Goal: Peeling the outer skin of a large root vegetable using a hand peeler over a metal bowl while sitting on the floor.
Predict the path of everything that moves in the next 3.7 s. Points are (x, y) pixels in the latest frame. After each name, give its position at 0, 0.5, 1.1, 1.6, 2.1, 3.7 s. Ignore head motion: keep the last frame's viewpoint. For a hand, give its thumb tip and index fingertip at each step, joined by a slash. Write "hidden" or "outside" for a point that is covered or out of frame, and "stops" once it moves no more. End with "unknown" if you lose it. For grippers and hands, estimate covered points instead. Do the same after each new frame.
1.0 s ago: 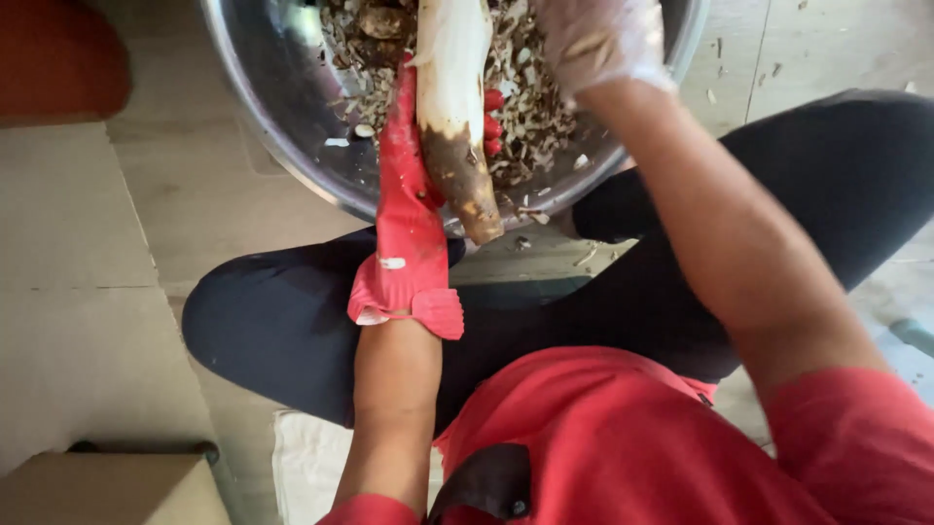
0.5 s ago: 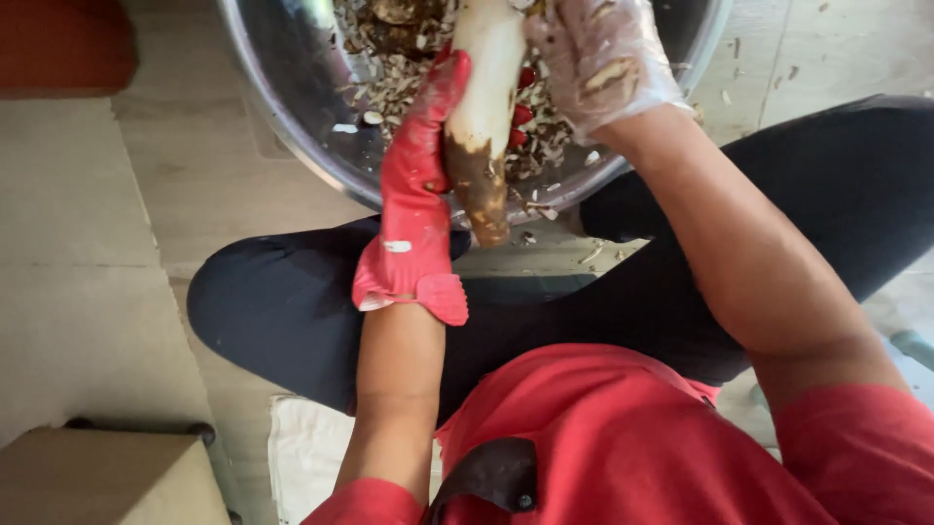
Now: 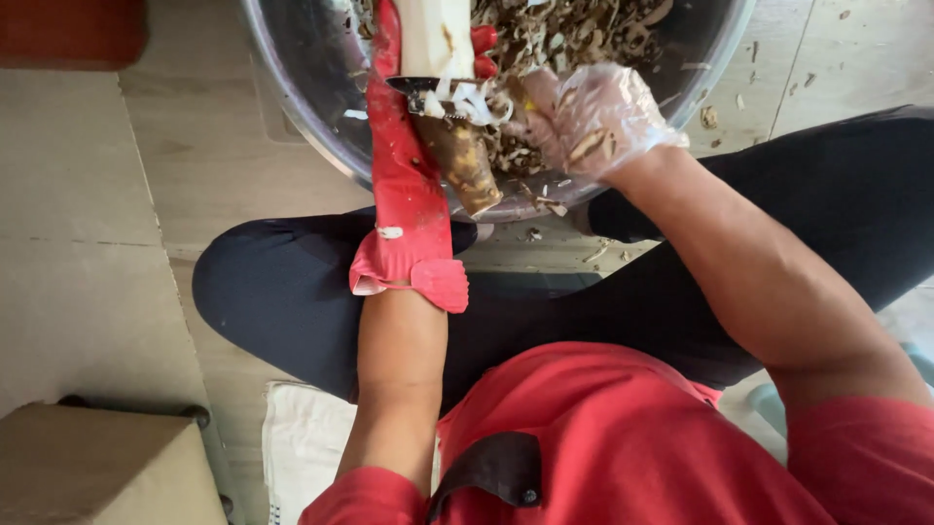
large half-peeled root vegetable: (438, 52) (471, 70) (494, 59) (483, 71) (492, 66) (502, 58)
yellow-handled metal peeler: (474, 93) hidden hidden (535, 14) hidden hidden
left hand: (390, 18)/(472, 17) (423, 30)/(512, 37) (468, 46)/(477, 8) (519, 121)/(525, 110) (467, 17)/(496, 22) (498, 114)/(459, 23)

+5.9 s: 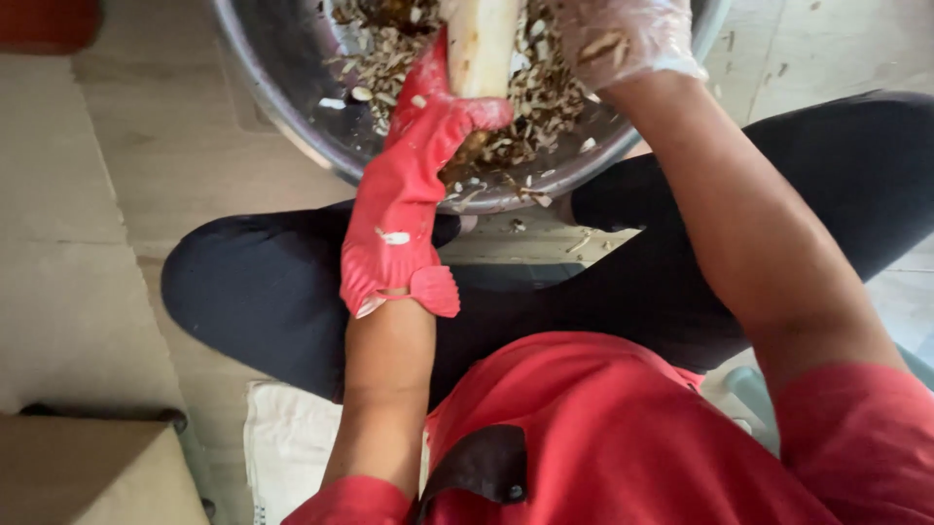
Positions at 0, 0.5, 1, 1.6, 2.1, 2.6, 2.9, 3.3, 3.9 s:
large half-peeled root vegetable: (480, 41) (491, 4) (498, 31) (498, 28) (486, 36) (482, 53) (478, 43) (486, 40) (472, 43)
yellow-handled metal peeler: hidden (479, 24) hidden hidden (548, 3) hidden hidden hidden (495, 25)
left hand: (507, 109)/(474, 36) (454, 131)/(465, 56) (515, 108)/(462, 20) (516, 101)/(458, 11) (522, 95)/(471, 32) (511, 110)/(472, 75) (508, 102)/(462, 66) (510, 100)/(456, 66) (507, 87)/(460, 72)
right hand: (556, 21)/(560, 30) (550, 34)/(583, 52) unknown

